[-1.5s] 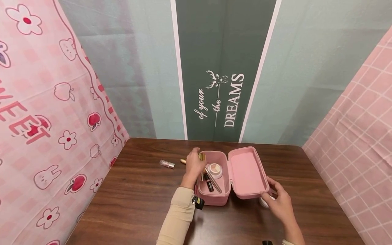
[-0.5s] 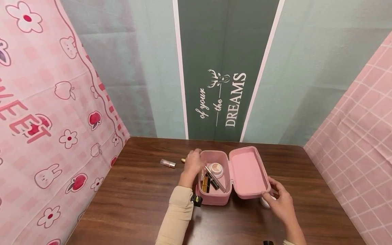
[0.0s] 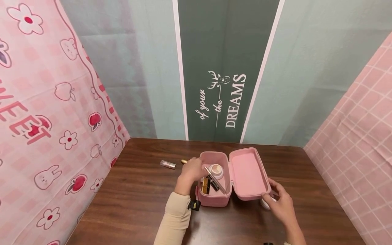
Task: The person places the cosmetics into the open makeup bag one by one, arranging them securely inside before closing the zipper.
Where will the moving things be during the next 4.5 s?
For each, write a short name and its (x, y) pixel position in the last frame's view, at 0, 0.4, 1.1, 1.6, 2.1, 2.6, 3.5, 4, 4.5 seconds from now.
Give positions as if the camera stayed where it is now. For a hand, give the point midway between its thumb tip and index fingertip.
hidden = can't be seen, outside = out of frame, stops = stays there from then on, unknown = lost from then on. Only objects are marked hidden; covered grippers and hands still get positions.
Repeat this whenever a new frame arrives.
left hand: (209, 168) (203, 172) (191, 174) (183, 172) (178, 171) (174, 167) (170, 161) stops

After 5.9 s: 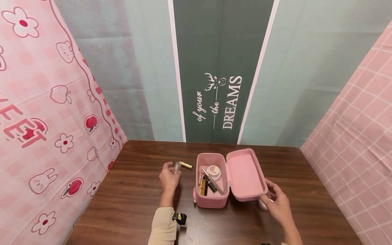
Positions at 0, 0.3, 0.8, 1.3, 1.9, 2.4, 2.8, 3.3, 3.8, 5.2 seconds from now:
clear and silver lipstick: (177, 167) (180, 166) (189, 160) (193, 160) (199, 158) (203, 175) stops
left hand: (178, 169) (181, 167) (190, 161) (195, 160) (202, 158) (201, 157) (200, 158) (206, 164) (194, 166) (187, 163)

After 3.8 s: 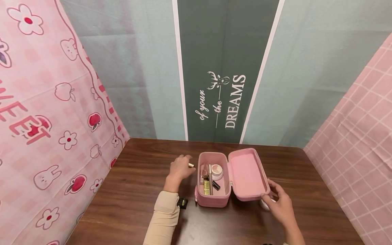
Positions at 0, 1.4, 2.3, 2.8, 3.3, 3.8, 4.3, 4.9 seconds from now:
left hand: (196, 165) (189, 162) (187, 162) (190, 162) (193, 162) (193, 158) (193, 162) (192, 165)

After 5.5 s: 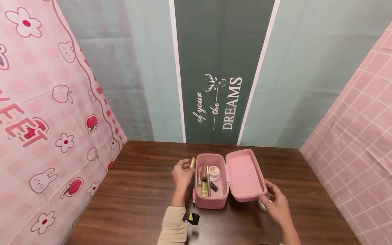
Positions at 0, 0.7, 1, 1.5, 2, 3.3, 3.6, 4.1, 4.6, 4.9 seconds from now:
slim round gold tube: (192, 163) (194, 161) (196, 161) (218, 186) stops
left hand: (194, 166) (200, 165) (202, 164) (201, 165) (201, 165) (201, 162) (199, 167) (195, 177) (193, 175) (195, 170)
right hand: (268, 189) (267, 188) (267, 189) (267, 189) (268, 189) (266, 194) (269, 185) (263, 170) (257, 178) (242, 195)

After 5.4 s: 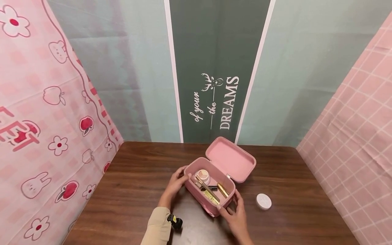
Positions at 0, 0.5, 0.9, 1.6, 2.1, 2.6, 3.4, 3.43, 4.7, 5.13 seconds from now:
pink makeup bag: (219, 176) (213, 173) (207, 172) (206, 172) (207, 173) (203, 175) (202, 178) (203, 178) (202, 178) (198, 179)
left hand: (193, 172) (191, 181) (192, 191) (186, 185) (188, 180) (193, 191) (194, 197) (192, 195) (170, 172) (168, 180)
right hand: (232, 199) (237, 190) (239, 183) (242, 188) (236, 190) (239, 180) (238, 177) (237, 178) (229, 192) (230, 186)

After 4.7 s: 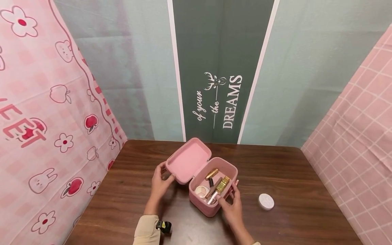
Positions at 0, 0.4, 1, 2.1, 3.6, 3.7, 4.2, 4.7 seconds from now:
left hand: (173, 170) (170, 178) (174, 188) stops
right hand: (231, 191) (232, 185) (234, 180) (235, 178) (271, 203) (271, 203) (272, 201) (271, 198)

